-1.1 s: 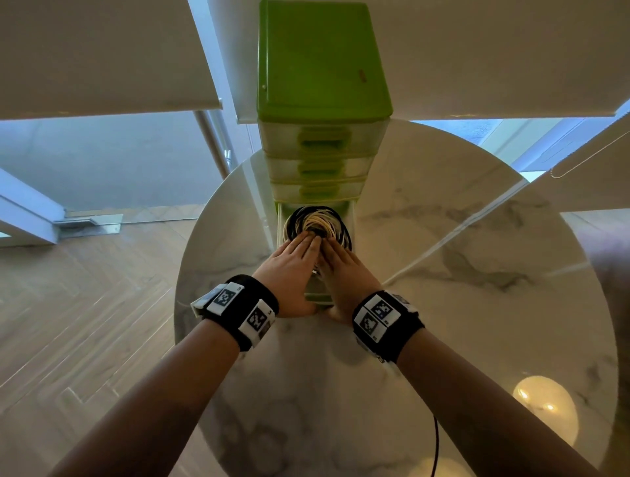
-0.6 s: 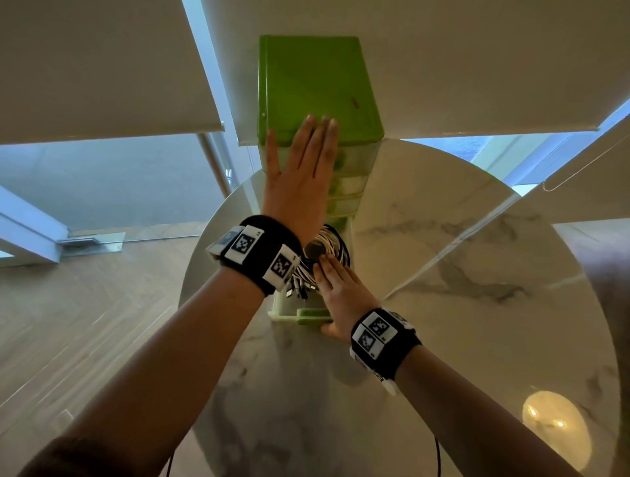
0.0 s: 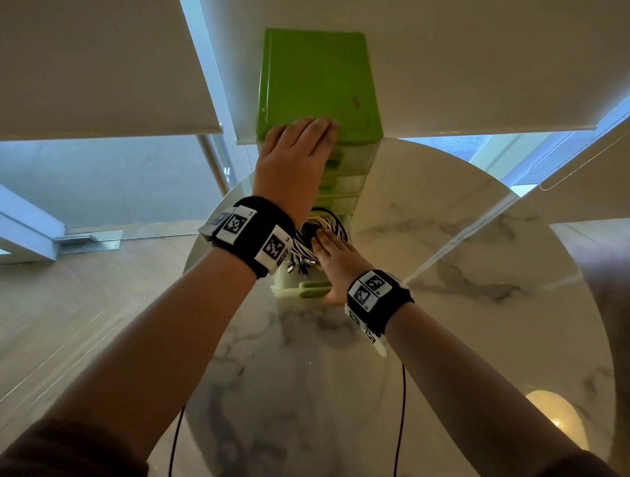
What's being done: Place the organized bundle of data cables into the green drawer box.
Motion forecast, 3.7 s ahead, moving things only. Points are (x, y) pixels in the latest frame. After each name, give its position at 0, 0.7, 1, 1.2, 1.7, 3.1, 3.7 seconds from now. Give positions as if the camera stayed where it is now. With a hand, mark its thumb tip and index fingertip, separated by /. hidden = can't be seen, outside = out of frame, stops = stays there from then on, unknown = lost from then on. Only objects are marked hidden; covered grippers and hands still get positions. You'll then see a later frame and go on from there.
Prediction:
coiled bundle of black and white data cables: (315, 239) (312, 236) (313, 236) (314, 234) (322, 231) (312, 218) hidden
translucent drawer with green handle: (313, 263) (311, 261) (314, 262) (317, 261) (318, 254) (310, 238) (314, 211)
left hand: (314, 156)/(333, 131) (319, 303)/(300, 220) (316, 296)/(314, 230) (314, 296)/(318, 233) (333, 276)/(339, 224) (307, 138)/(326, 114) (304, 141)/(323, 118)
right hand: (313, 297)/(314, 234) (317, 295)/(312, 235) (320, 290)/(313, 234) (324, 288)/(328, 225) (315, 289)/(322, 227) (316, 329)/(322, 283) (302, 259)/(320, 220)

